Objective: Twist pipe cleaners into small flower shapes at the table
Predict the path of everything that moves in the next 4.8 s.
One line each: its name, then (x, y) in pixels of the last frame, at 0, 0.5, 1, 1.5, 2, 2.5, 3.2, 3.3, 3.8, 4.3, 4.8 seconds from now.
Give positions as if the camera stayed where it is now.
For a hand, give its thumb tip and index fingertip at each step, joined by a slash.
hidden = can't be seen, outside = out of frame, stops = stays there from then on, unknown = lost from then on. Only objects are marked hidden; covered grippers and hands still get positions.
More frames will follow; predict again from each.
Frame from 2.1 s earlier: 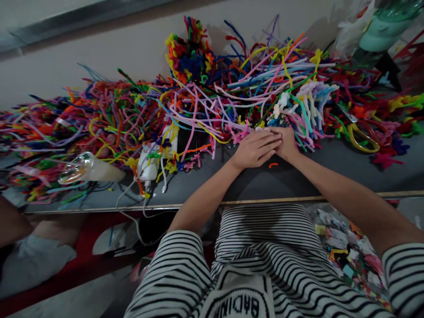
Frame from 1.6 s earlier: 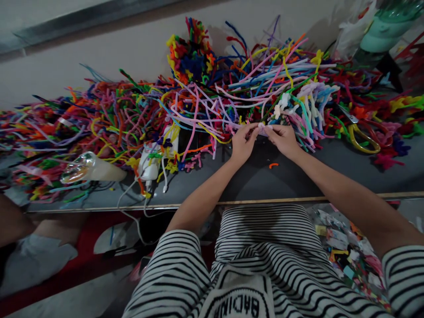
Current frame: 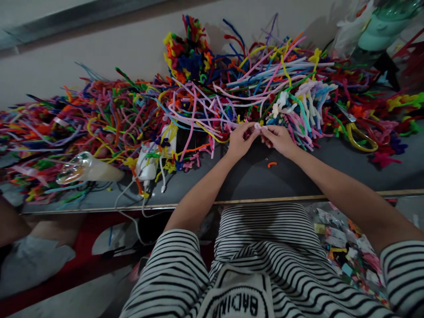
light pink pipe cleaner flower: (258, 127) (255, 127) (266, 138) (267, 136) (262, 130) (260, 130) (257, 129) (258, 130) (262, 137) (262, 139) (263, 135)
left hand: (259, 130)/(258, 127) (249, 123)/(250, 124) (264, 137)/(267, 134) (264, 138)/(267, 130) (260, 131)/(259, 123) (259, 130)/(257, 126) (260, 128)/(257, 128) (260, 129)/(258, 129) (252, 132)/(258, 127) (253, 140)/(259, 139) (260, 134)/(258, 142)
right hand: (260, 128)/(260, 137) (265, 128)/(260, 128) (274, 121)/(269, 118) (264, 128)/(263, 133) (265, 131)/(260, 133) (267, 134)/(257, 130) (258, 132)/(258, 135) (258, 133)/(259, 136) (259, 137)/(262, 140) (256, 142)/(262, 143) (262, 138)/(265, 139)

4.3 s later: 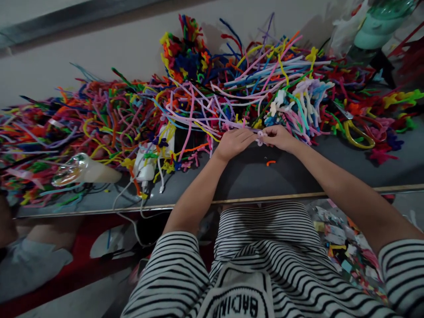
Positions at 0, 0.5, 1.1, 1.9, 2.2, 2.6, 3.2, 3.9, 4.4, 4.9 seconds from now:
left hand: (252, 139)/(258, 137) (259, 133)/(257, 140) (254, 139)/(256, 137) (259, 129)/(258, 134) (258, 131)/(259, 132) (258, 130)/(260, 132) (257, 123)/(257, 134) (260, 133)/(259, 133) (260, 134)/(260, 134) (258, 128)/(259, 131)
right hand: (255, 140)/(261, 142) (261, 137)/(264, 138) (256, 138)/(263, 143) (261, 133)/(267, 137) (258, 133)/(265, 140) (257, 132)/(264, 140) (259, 132)/(265, 138) (257, 134)/(262, 139) stops

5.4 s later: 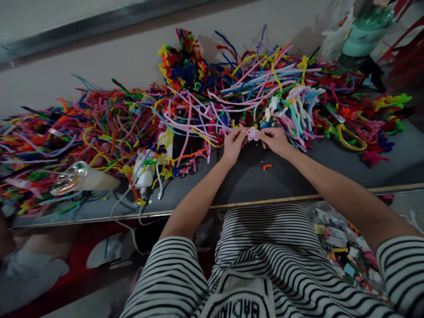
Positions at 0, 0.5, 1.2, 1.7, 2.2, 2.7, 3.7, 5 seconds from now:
light pink pipe cleaner flower: (252, 134) (253, 137) (254, 138) (255, 141) (245, 129) (249, 136) (250, 140) (253, 146)
left hand: (249, 128)/(249, 130) (252, 130)/(250, 136) (254, 136)/(256, 136) (256, 135)/(258, 139) (244, 125)/(248, 127) (251, 133)/(250, 139) (253, 140)/(250, 147) (256, 143)/(255, 149)
right hand: (253, 133)/(257, 141) (257, 129)/(259, 141) (253, 128)/(258, 140) (251, 131)/(258, 144) (254, 133)/(256, 140) (254, 137)/(253, 139) (259, 143)/(255, 145) (256, 146)/(256, 147)

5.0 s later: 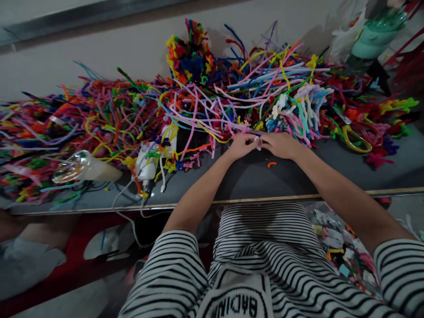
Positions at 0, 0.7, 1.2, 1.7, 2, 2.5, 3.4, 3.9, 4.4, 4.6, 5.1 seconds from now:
light pink pipe cleaner flower: (258, 143) (255, 148) (259, 132) (257, 135) (258, 132) (259, 136) (256, 133) (259, 137) stops
left hand: (262, 140)/(260, 146) (264, 149)/(257, 154) (261, 136)/(260, 132) (262, 133)/(259, 135) (262, 130)/(258, 133) (262, 134)/(260, 136) (258, 130)/(256, 132) (259, 135)/(259, 139) stops
right hand: (261, 143)/(261, 144) (260, 150)/(260, 152) (264, 136)/(265, 138) (263, 133)/(257, 130) (262, 134)/(259, 132) (263, 136)/(263, 137) (263, 135)/(259, 131) (264, 138)/(261, 136) (266, 137)/(261, 137) stops

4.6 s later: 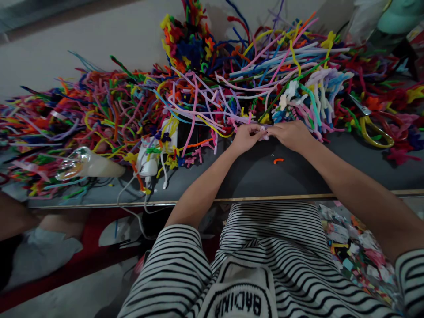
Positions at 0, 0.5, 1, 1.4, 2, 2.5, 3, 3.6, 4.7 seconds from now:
left hand: (268, 131)/(267, 136) (268, 130)/(265, 135) (265, 125)/(262, 124) (266, 126)/(265, 126) (264, 127)/(263, 129) (264, 132)/(263, 136) (265, 132)/(264, 135) (264, 122)/(259, 131) (265, 125)/(262, 127)
right hand: (273, 131)/(267, 133) (273, 132)/(266, 134) (269, 134)/(268, 131) (268, 133)/(268, 135) (270, 127)/(267, 130) (270, 131)/(267, 130) (273, 132)/(269, 134) (280, 128)/(280, 140) (265, 129)/(264, 131)

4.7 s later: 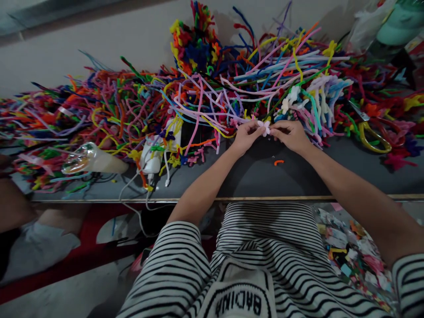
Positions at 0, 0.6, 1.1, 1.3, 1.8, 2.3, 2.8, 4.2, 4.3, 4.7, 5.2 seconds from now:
left hand: (268, 127)/(265, 128) (268, 127)/(265, 129) (270, 130)/(266, 129) (271, 131)/(267, 129) (267, 126)/(267, 122) (267, 126)/(269, 128) (272, 133)/(269, 137) (267, 131)/(268, 130) (267, 132)/(268, 131) (264, 134)/(268, 133) (266, 125)/(263, 118)
right hand: (267, 131)/(267, 133) (266, 131)/(268, 132) (265, 132)/(270, 134) (265, 134)/(270, 134) (268, 130)/(269, 130) (268, 131)/(268, 135) (266, 137)/(269, 141) (266, 133)/(268, 132) (265, 135)/(269, 134) (263, 139)/(271, 136) (268, 126)/(274, 127)

